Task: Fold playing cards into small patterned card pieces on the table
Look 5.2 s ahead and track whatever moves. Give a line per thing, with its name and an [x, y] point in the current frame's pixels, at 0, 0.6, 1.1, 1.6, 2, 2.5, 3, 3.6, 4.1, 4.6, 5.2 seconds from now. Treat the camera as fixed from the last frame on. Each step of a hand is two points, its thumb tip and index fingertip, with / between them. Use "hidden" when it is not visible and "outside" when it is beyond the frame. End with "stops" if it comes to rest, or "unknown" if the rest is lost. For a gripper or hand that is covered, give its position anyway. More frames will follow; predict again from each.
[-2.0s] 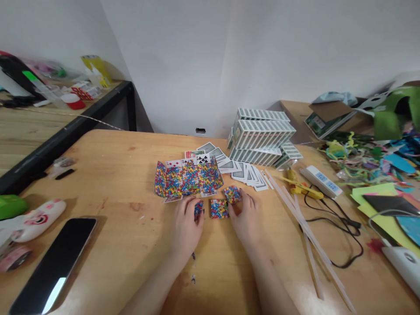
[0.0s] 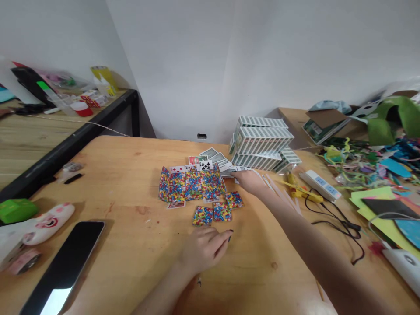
multicolored folded card piece: [222, 212] [222, 212] [222, 212] [224, 215] [234, 213] [219, 221] [225, 224] stops
red hearts playing card: [229, 173] [243, 183] [245, 191] [245, 192] [245, 192] [245, 192] [245, 193] [245, 193] [223, 209] [234, 205] [236, 205]
five of diamonds playing card: hidden hidden hidden hidden hidden hidden hidden hidden [209, 206] [215, 214] [215, 217]
left hand: [225, 241]/[231, 236] [221, 235]/[228, 231] [208, 224]/[214, 212] [194, 209]/[199, 205] [196, 211]/[202, 209] [207, 219]/[213, 215] [206, 217]/[212, 214] [207, 216]/[213, 212] [210, 213]/[210, 219] [209, 215]/[211, 211] [208, 215]/[210, 210]
right hand: [240, 180]/[232, 178] [256, 185]/[255, 181] [254, 192]/[252, 187] [225, 226]/[220, 208] [242, 208]/[228, 211] [223, 220]/[220, 209] [245, 194]/[252, 193] [252, 193]/[255, 196] [233, 211]/[234, 216] [244, 207]/[243, 208] [247, 207]/[246, 208]

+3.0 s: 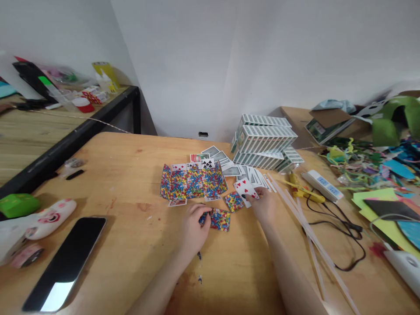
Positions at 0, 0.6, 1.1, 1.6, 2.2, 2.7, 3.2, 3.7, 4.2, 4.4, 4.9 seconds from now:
red hearts playing card: [246, 192] [247, 192] [225, 207] [236, 204] [237, 203] [233, 217] [231, 216] [233, 195] [227, 222] [233, 214] [234, 215]
five of diamonds playing card: hidden hidden [210, 204] [217, 212] [216, 215] [221, 217] [220, 215] [228, 209] [221, 211] [222, 212] [219, 217]
black spades playing card: hidden hidden hidden hidden hidden hidden hidden [212, 225] [207, 234] stops
left hand: [207, 215]/[213, 213] [208, 214]/[214, 211] [212, 211]/[212, 217] [210, 214]/[213, 209] [209, 213]/[211, 208] [213, 217]/[214, 218] [212, 215]/[212, 222] [204, 211]/[208, 205] [215, 213]/[213, 215] [219, 218]/[216, 218] [214, 217]/[214, 220]
right hand: [247, 193]/[253, 192] [254, 192]/[256, 195] [234, 209]/[235, 215] [245, 206]/[245, 207] [248, 206]/[247, 207] [238, 210]/[236, 210] [234, 212]/[232, 216] [245, 207]/[242, 212] [231, 214]/[227, 221] [228, 215]/[225, 217] [226, 219]/[224, 222]

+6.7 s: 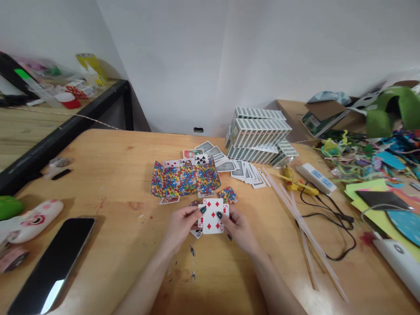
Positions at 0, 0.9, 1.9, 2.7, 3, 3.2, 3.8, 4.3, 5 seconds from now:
red hearts playing card: [226, 211] [225, 212] [227, 212] [227, 213] [226, 212] [225, 211] [226, 218] [222, 220] [232, 212]
left hand: [206, 211]/[207, 210] [206, 212]/[207, 210] [208, 218]/[211, 214] [211, 218]/[210, 221] [206, 216]/[204, 223] [206, 214]/[203, 221] [207, 214]/[206, 217] [201, 210]/[199, 220] [213, 216]/[206, 233]
right hand: [220, 214]/[216, 214] [219, 214]/[219, 220] [221, 213]/[223, 226] [220, 214]/[223, 226] [219, 214]/[219, 224] [217, 213]/[218, 223] [216, 219]/[216, 229] [211, 220]/[211, 232] [222, 212]/[223, 225]

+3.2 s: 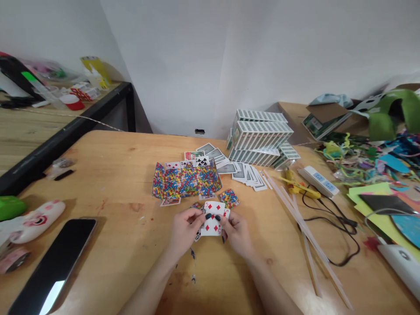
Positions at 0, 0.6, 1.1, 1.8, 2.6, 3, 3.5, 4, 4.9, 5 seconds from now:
red hearts playing card: [226, 214] [227, 221] [223, 223] [234, 215] [231, 215] [226, 210] stops
five of diamonds playing card: [213, 219] [212, 225] [211, 226] [221, 217] [217, 220] [213, 214] [220, 215] [220, 217] [222, 218] [218, 216]
left hand: [207, 216]/[204, 224] [208, 216]/[207, 220] [203, 212]/[201, 222] [214, 219]/[207, 235] [212, 217]/[205, 231] [209, 215]/[201, 230] [216, 224]/[217, 236] [214, 225]/[213, 239] [216, 228]/[217, 237] [212, 223]/[211, 236]
right hand: [218, 215]/[219, 226] [217, 221]/[217, 232] [212, 222]/[212, 235] [223, 214]/[224, 228] [221, 217]/[226, 231] [226, 214]/[219, 216] [226, 216]/[222, 213] [229, 215]/[222, 208] [232, 212]/[227, 212] [228, 213]/[222, 211]

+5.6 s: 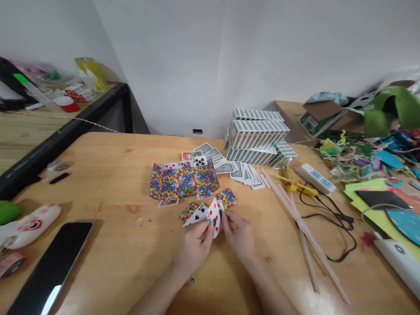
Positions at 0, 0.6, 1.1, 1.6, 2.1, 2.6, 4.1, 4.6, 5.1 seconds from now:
red hearts playing card: [221, 210] [222, 208] [222, 209] [224, 216] [224, 217] [225, 221] [229, 213] [222, 217] hidden
five of diamonds playing card: [214, 218] [211, 213] [212, 215] [219, 219] [221, 221] [222, 223] [218, 219] [214, 223] [204, 230]
left hand: [211, 224]/[208, 241] [207, 219]/[204, 234] [206, 221]/[207, 230] [210, 225]/[214, 228] [213, 232]/[220, 220] [213, 235]/[220, 221] [214, 224]/[213, 232] [210, 222]/[208, 235] [219, 225]/[221, 224]
right hand: [223, 216]/[219, 218] [224, 217]/[217, 213] [225, 216]/[220, 216] [228, 219]/[223, 211] [229, 218]/[224, 215] [231, 217]/[227, 218] [232, 210]/[221, 209] [220, 217]/[220, 231] [207, 233]/[207, 248]

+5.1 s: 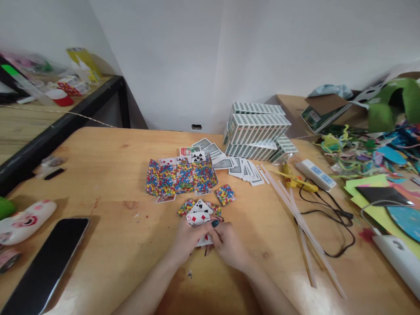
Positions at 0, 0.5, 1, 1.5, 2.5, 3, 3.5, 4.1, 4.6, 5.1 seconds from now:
five of diamonds playing card: [201, 227] [199, 228] [208, 219] [210, 220] [211, 226] [210, 228] [211, 224] [212, 228] [211, 233] [210, 222]
left hand: [217, 222]/[219, 220] [206, 210]/[211, 214] [200, 212]/[205, 203] [200, 215]/[205, 199] [202, 215]/[209, 207] [205, 215]/[210, 209] [206, 214]/[211, 207] [203, 215]/[209, 211] [203, 222]/[210, 223] [206, 214]/[211, 210]
right hand: [205, 229]/[204, 244] [202, 229]/[203, 242] [215, 215]/[210, 224] [217, 213]/[212, 208] [219, 213]/[216, 213] [218, 214]/[217, 216] [220, 213]/[217, 214] [219, 215]/[217, 214] [219, 209]/[215, 218] [219, 210]/[217, 219]

